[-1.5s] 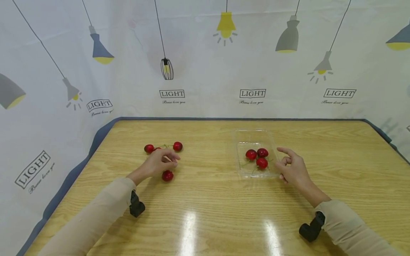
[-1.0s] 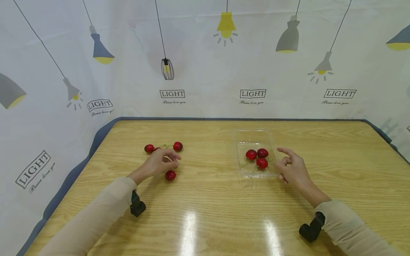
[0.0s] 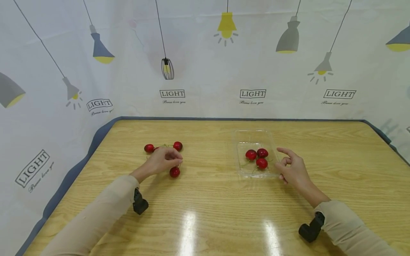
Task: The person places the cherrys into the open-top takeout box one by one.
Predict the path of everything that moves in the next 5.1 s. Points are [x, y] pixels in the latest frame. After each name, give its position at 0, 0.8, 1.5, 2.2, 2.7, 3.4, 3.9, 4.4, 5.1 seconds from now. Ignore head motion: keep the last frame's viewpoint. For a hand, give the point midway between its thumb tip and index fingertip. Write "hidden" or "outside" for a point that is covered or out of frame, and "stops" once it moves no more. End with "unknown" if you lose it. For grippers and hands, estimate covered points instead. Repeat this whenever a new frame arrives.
dark red cherry: [175, 172] [184, 160] [189, 154] [201, 151] [212, 149] [223, 142] [225, 139] [230, 137] [243, 134]
left hand: [184, 159] [186, 152] [191, 145] [203, 142] [215, 140] [225, 133] [228, 130] [235, 128] [246, 125]

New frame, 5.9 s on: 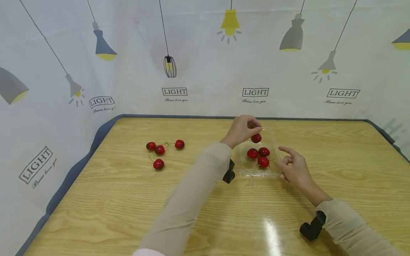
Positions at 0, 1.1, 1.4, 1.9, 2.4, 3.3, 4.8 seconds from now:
left hand: [259, 128] [257, 134] [257, 135] [257, 136] [256, 134] [229, 136] [159, 144]

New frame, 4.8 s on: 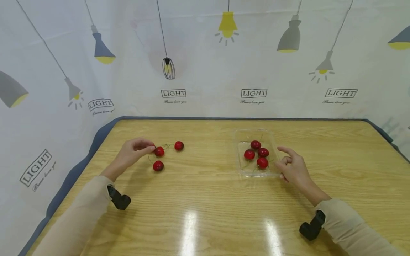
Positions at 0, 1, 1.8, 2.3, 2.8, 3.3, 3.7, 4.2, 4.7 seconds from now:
red cherry: [158, 166] [158, 166] [162, 162] [161, 157] [166, 155] [173, 148] [183, 142] [194, 134] [204, 132]
left hand: [158, 145] [155, 157] [156, 155] [158, 153] [166, 149] [174, 143] [181, 137] [194, 128] [204, 125]

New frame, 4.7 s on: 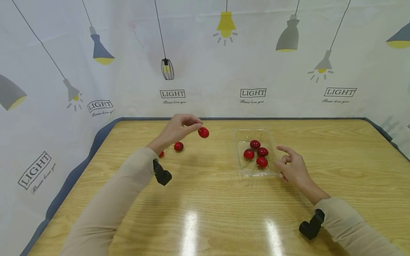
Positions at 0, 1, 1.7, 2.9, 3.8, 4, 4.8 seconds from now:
red cherry: [203, 132] [218, 117] [239, 131] [257, 137] [257, 145] [255, 146] [252, 150]
left hand: [203, 125] [218, 110] [240, 123] [257, 129] [256, 137] stops

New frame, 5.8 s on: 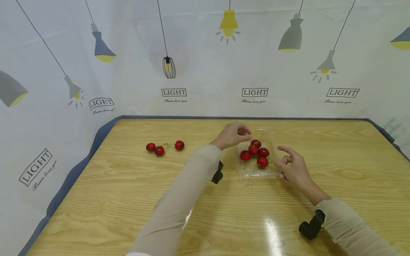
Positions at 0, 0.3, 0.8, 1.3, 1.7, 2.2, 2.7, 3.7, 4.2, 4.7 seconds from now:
left hand: [249, 136] [240, 134] [223, 140] [210, 147] [196, 146] [181, 139] [176, 140] [177, 143] stops

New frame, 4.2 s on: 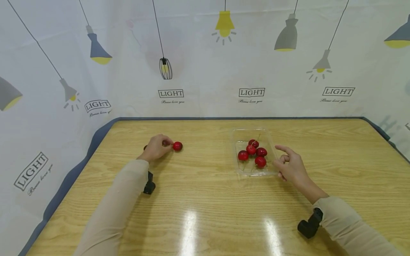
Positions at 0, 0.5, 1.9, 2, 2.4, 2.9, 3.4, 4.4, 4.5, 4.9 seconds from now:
red cherry: [177, 146] [180, 144] [179, 144] [179, 144] [177, 145] [184, 145] [190, 146] [208, 149] [211, 149] [222, 144]
left hand: [175, 145] [177, 143] [180, 139] [180, 139] [180, 138] [186, 138] [192, 139] [210, 141] [213, 140] [223, 136]

